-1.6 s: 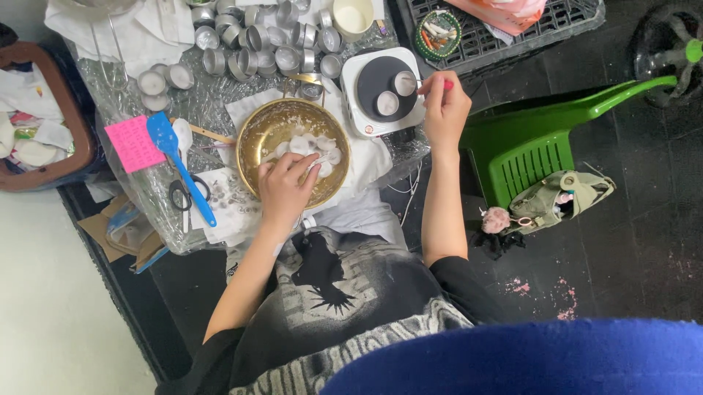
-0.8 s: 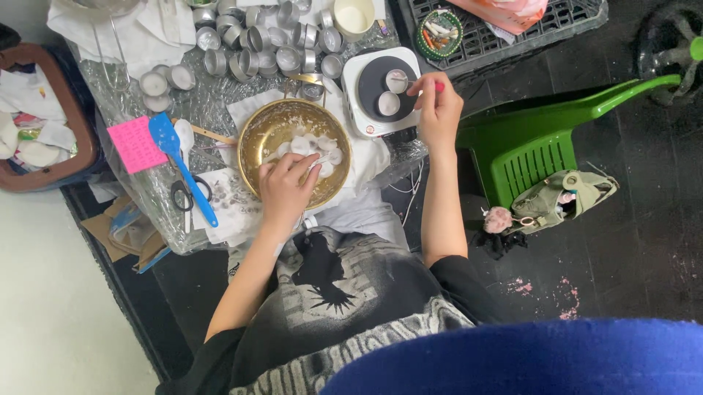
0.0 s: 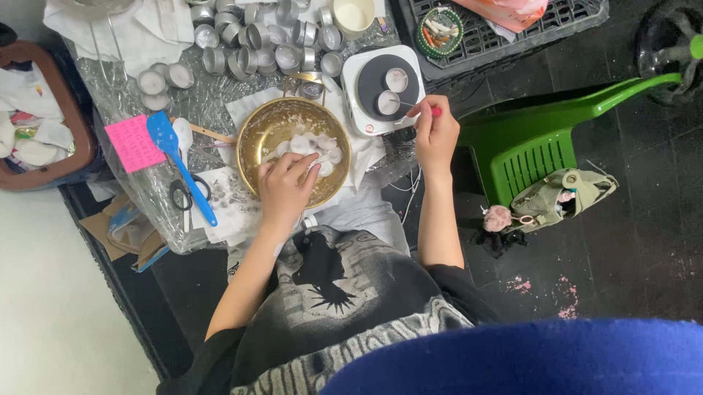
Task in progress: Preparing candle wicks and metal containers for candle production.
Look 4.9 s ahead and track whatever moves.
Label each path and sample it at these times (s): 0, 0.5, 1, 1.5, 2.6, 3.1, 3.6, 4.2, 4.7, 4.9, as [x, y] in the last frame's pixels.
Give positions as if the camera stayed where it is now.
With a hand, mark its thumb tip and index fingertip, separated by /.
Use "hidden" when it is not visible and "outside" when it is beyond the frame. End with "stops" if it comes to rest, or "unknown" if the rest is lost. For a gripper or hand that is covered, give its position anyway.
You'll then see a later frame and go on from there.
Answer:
pink-handled metal pick: [426, 109] [410, 108] [428, 104] [419, 98] [429, 97] [413, 103] [426, 99] [424, 95] [422, 96] [426, 101]
right hand: [426, 102]/[421, 105] [407, 101]/[402, 105] [427, 96]/[421, 103] [417, 89]/[412, 95] [428, 88]/[421, 95] [411, 93]/[406, 99] [424, 89]/[419, 97] [421, 85]/[418, 92] [416, 86]/[414, 90] [423, 92]/[419, 100]

